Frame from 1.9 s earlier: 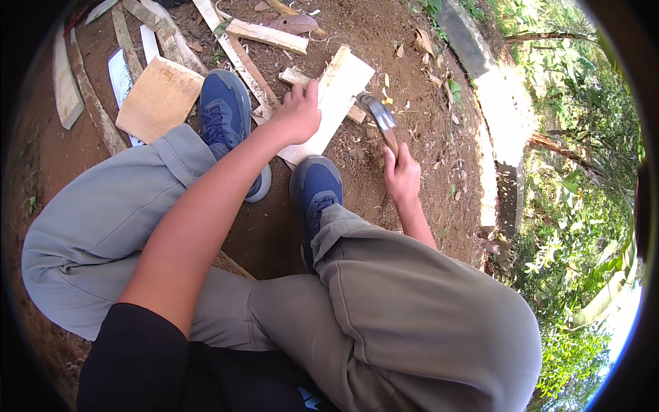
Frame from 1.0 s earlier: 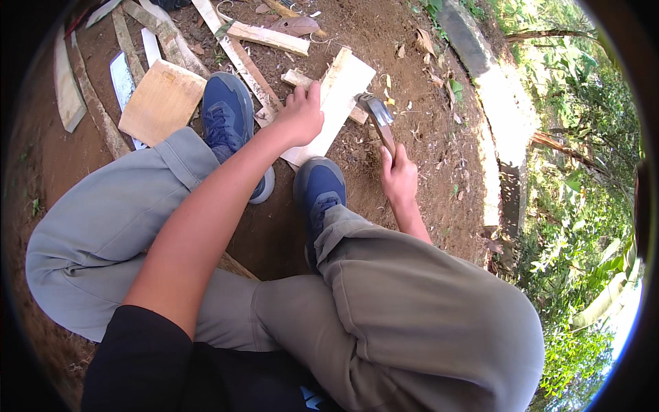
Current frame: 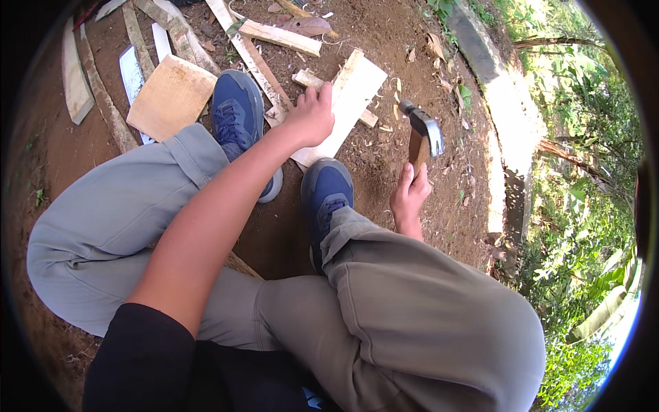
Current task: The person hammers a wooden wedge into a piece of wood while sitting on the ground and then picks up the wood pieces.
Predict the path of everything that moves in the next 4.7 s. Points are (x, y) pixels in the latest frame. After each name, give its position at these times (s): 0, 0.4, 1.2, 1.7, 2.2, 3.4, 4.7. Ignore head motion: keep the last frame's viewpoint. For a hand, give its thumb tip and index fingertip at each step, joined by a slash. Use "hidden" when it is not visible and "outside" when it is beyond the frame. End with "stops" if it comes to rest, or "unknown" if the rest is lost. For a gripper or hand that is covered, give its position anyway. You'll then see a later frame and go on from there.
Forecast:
claw hammer with wooden handle: (418, 144) (385, 132) (391, 135) (396, 115) (414, 116) (369, 63) (384, 120)
wide pale board with attached batten: (343, 107) (337, 108) (340, 109) (337, 108) (330, 109) (302, 88) (362, 88)
left hand: (324, 118)/(319, 89) (324, 116)/(319, 88) (325, 117)/(320, 88) (322, 117)/(316, 85) (318, 116)/(313, 85) (317, 111)/(277, 75) (368, 98)/(345, 58)
right hand: (400, 160)/(401, 167) (390, 148)/(395, 159) (386, 147)/(394, 158) (395, 132)/(399, 150) (392, 120)/(400, 128) (332, 67)/(356, 64) (349, 151)/(363, 120)

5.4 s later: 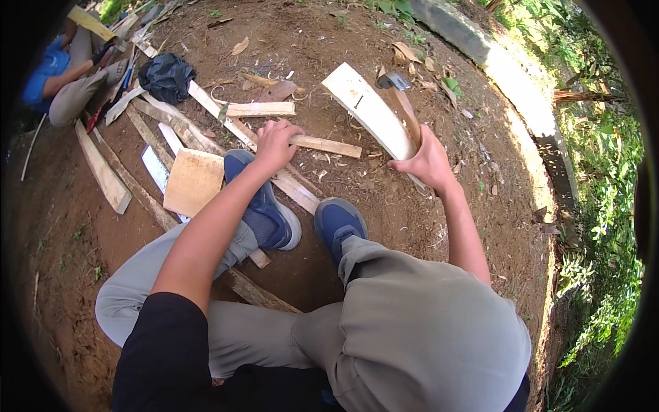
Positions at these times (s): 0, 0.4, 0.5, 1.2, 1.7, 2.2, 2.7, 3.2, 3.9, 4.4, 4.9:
claw hammer with wooden handle: (411, 118) (378, 122) (372, 124) (356, 113) (360, 119) (378, 120) (393, 117) (390, 121) (365, 128) (364, 128) (355, 125)
wide pale board with attached batten: (375, 117) (343, 131) (339, 133) (326, 127) (333, 134) (341, 130) (355, 121) (344, 133) (336, 138) stops
left hand: (297, 150)/(302, 134) (303, 161)/(305, 144) (301, 161)/(300, 143) (278, 148)/(272, 123) (281, 154)/(283, 136) (285, 150)/(283, 127) (318, 126)/(297, 102) (310, 130)/(295, 109) (299, 140)/(285, 133) stops
right hand: (394, 165)/(414, 134) (385, 164)/(392, 130) (382, 161)/(387, 127) (370, 148)/(371, 115) (375, 154)/(374, 120) (382, 158)/(384, 125) (393, 153)/(389, 126) (383, 167)/(381, 129) (373, 159)/(377, 126) (376, 160)/(376, 124) (358, 143)/(371, 131)

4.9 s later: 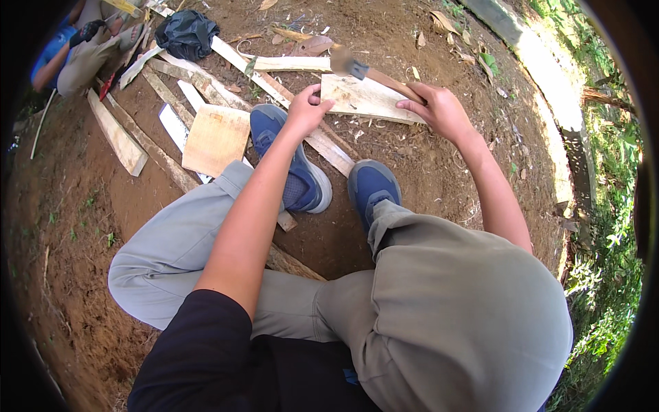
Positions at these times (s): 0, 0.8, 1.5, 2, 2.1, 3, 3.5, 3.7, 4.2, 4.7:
claw hammer with wooden handle: (397, 87) (383, 90) (377, 90) (376, 86) (372, 76) (381, 85) (424, 69) (455, 73) (446, 72) (393, 84)
wide pale board with attached batten: (375, 100) (382, 99) (387, 94) (380, 100) (376, 99) (377, 100) (391, 70) (431, 64) (428, 69) (371, 98)
left hand: (333, 102)/(320, 88) (334, 104)/(322, 97) (337, 103)/(329, 95) (333, 106)/(325, 96) (332, 106)/(324, 96) (332, 102)/(323, 94) (327, 102)/(326, 90) (340, 119)/(335, 95) (340, 116)/(341, 101) (341, 128)/(337, 110)
right hand: (400, 105)/(413, 95) (389, 101)/(404, 103) (382, 102)/(398, 105) (379, 95)/(397, 97) (378, 92)/(395, 97) (387, 123)/(397, 93) (409, 100)/(414, 79) (437, 91)/(433, 71) (428, 98)/(432, 74) (395, 127)/(403, 94)

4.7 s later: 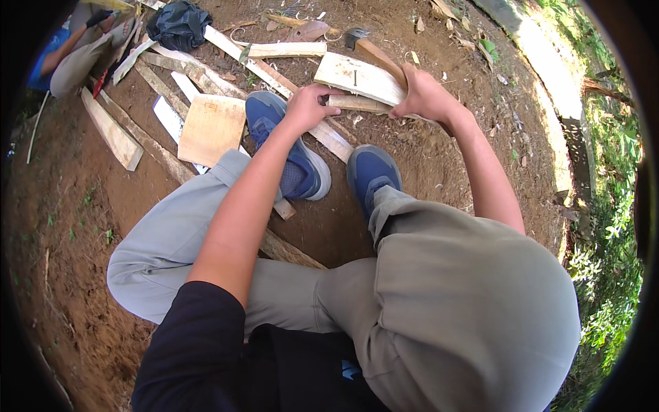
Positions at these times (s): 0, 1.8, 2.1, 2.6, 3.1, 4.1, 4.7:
claw hammer with wooden handle: (391, 68) (377, 79) (397, 57) (411, 31) (371, 72) (377, 82) (378, 82)
wide pale board with attached batten: (369, 82) (375, 93) (376, 67) (380, 36) (370, 80) (378, 83) (378, 83)
left hand: (339, 113)/(334, 95) (332, 93)/(319, 86) (342, 117)/(337, 94) (333, 103)/(332, 86) (331, 101)/(318, 79) stops
right hand: (395, 112)/(402, 78) (398, 115)/(393, 72) (400, 100)/(407, 59) (403, 78)/(418, 37) (387, 105)/(392, 74) (392, 110)/(396, 83) (397, 106)/(399, 81)

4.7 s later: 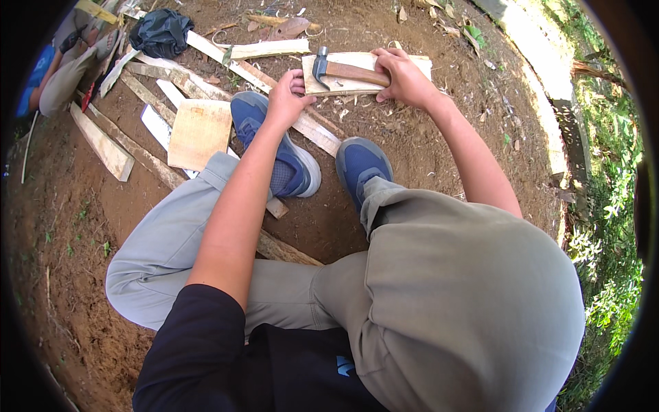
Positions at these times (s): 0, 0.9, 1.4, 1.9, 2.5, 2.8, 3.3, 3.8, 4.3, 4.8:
claw hammer with wooden handle: (362, 74) (360, 76) (359, 76) (361, 76) (373, 59) (384, 91) (364, 90) (368, 99) (374, 81) (374, 63)
right hand: (383, 97)/(384, 72) (380, 99)/(381, 74) (379, 101)/(380, 74) (380, 98)/(383, 73) (377, 74)/(389, 65) (397, 114)/(407, 110) (380, 113)/(392, 101) (387, 120)/(397, 113) (385, 112)/(398, 106) (387, 101)/(397, 91)

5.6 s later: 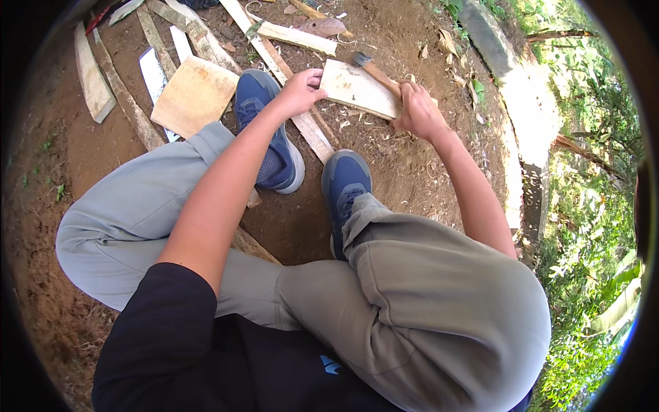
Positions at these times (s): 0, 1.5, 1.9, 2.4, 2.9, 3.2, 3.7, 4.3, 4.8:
claw hammer with wooden handle: (386, 81) (382, 80) (385, 81) (398, 92) (382, 107) (387, 110) (382, 123) (391, 115) (387, 109)
left hand: (327, 93)/(324, 73) (324, 105)/(318, 77) (325, 103)/(321, 75) (324, 103)/(321, 77) (325, 104)/(322, 79) stops
right hand: (397, 119)/(403, 91) (398, 108)/(396, 83) (400, 113)/(397, 84) (393, 111)/(406, 110) (390, 129)/(402, 133) (394, 131)/(408, 134) (387, 141)/(399, 143) (391, 136)/(400, 140) (387, 134)/(400, 138)

